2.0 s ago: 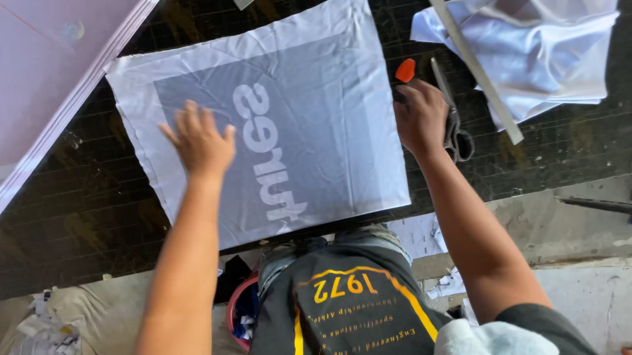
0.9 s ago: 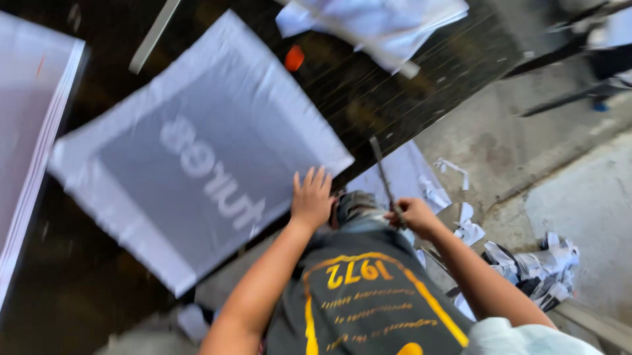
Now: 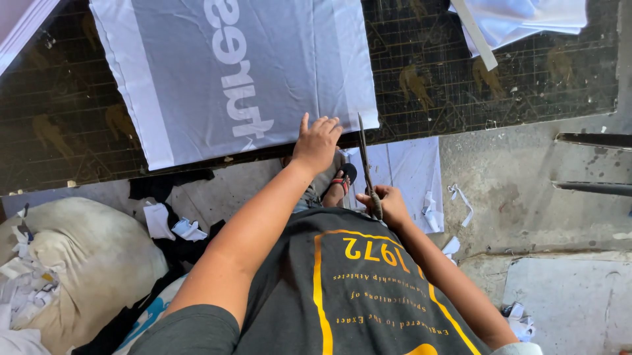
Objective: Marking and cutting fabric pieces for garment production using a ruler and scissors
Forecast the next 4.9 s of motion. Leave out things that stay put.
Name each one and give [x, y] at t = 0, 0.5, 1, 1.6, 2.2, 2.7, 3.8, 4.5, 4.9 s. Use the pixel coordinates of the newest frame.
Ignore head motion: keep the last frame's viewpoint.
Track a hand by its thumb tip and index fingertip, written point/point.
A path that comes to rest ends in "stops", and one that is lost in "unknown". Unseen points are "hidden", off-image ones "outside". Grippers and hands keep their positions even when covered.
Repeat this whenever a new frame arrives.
large metal tailor's scissors: [369, 177] [364, 166] [361, 158] [363, 155] [362, 157] [362, 158] stops
right hand: [356, 198]/[367, 204] [352, 187]/[364, 193] [348, 181]/[357, 188] [349, 177]/[359, 184] [348, 179]/[357, 186] [349, 179]/[358, 185] [348, 182]/[359, 187] stops

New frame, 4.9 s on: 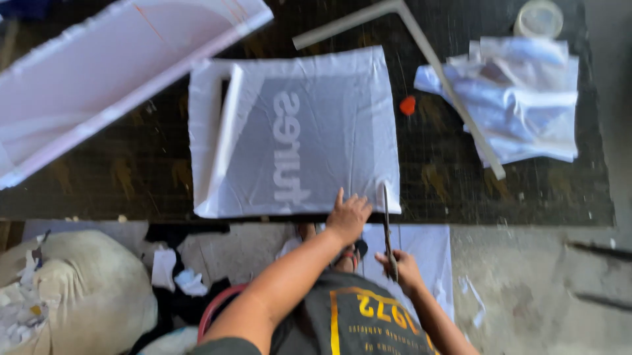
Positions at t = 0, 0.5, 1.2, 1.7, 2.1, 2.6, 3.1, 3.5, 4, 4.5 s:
large metal tailor's scissors: [388, 237] [388, 237] [388, 236] [388, 236] [388, 237] [393, 245] [393, 251] [390, 249] [403, 257] [445, 230]
white fabric with gray lettered print: [294, 136] [294, 136] [294, 136] [294, 136] [294, 136] [294, 136] [278, 120] [278, 117] [277, 122] [290, 131]
left hand: [365, 213]/[370, 208] [362, 212]/[370, 204] [361, 212]/[370, 204] [360, 212]/[370, 204] [363, 212]/[370, 204] [289, 153]/[277, 132] [221, 106]/[204, 90] [212, 86]/[199, 68] [213, 164]/[196, 146] [212, 198]/[192, 184]
right hand: [376, 254]/[382, 261] [376, 254]/[381, 262] [375, 255]/[384, 263] [376, 255]/[383, 262] [375, 255]/[385, 263] [382, 261]/[391, 266] [381, 270]/[385, 275] [377, 268]/[382, 274] [396, 279]/[398, 287] [427, 246]/[438, 260]

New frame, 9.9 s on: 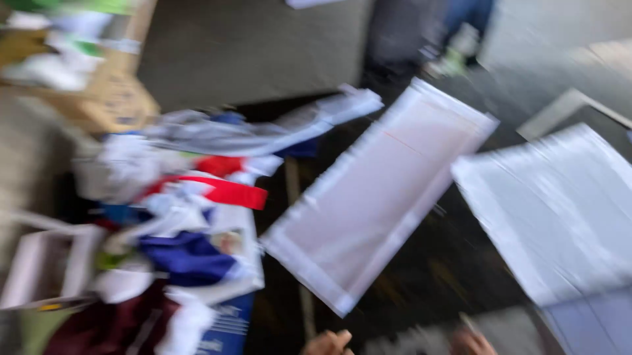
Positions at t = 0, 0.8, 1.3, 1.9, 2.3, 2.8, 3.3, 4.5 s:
left hand: [348, 345]/[348, 341] [591, 330]/[587, 320] [622, 323]/[603, 307] outside outside outside outside outside
right hand: [428, 349]/[431, 347] outside outside outside outside outside outside outside

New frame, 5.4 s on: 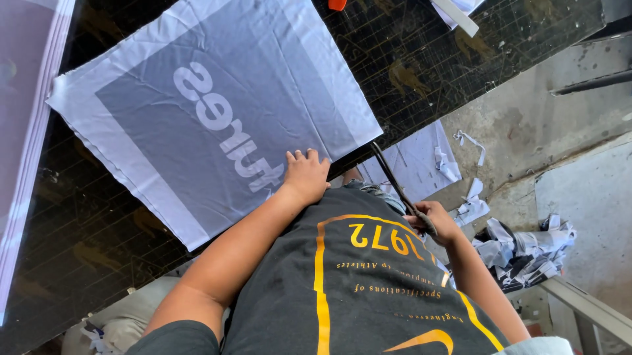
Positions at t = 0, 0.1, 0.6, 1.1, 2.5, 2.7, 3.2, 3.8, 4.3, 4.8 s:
large metal tailor's scissors: [403, 195] [397, 191] [386, 184] [383, 181] stops
right hand: [404, 219]/[414, 222] [397, 215]/[408, 218] [382, 212]/[394, 211] [382, 210]/[388, 210] [377, 209]/[390, 209] [377, 208]/[390, 207] [376, 207]/[391, 208] [376, 207]/[387, 205] [377, 207]/[385, 207] [386, 201]/[383, 201]

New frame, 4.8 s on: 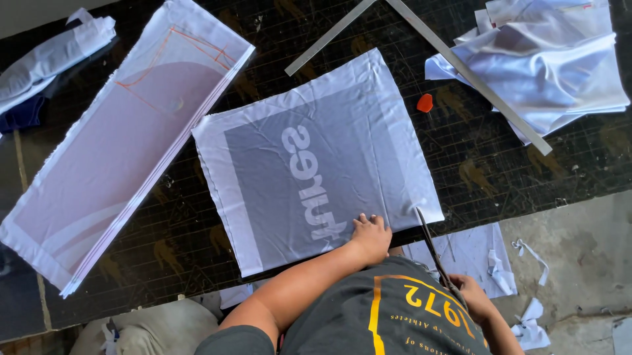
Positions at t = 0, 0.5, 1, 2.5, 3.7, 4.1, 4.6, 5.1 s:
left hand: [389, 253]/[385, 228] [389, 253]/[385, 228] [388, 252]/[384, 227] [390, 252]/[385, 227] [392, 218]/[388, 201] [392, 226]/[387, 201] stops
right hand: [437, 287]/[433, 287] [436, 289]/[431, 285] [436, 289]/[431, 284] [438, 289]/[432, 287] [425, 281]/[434, 283] stops

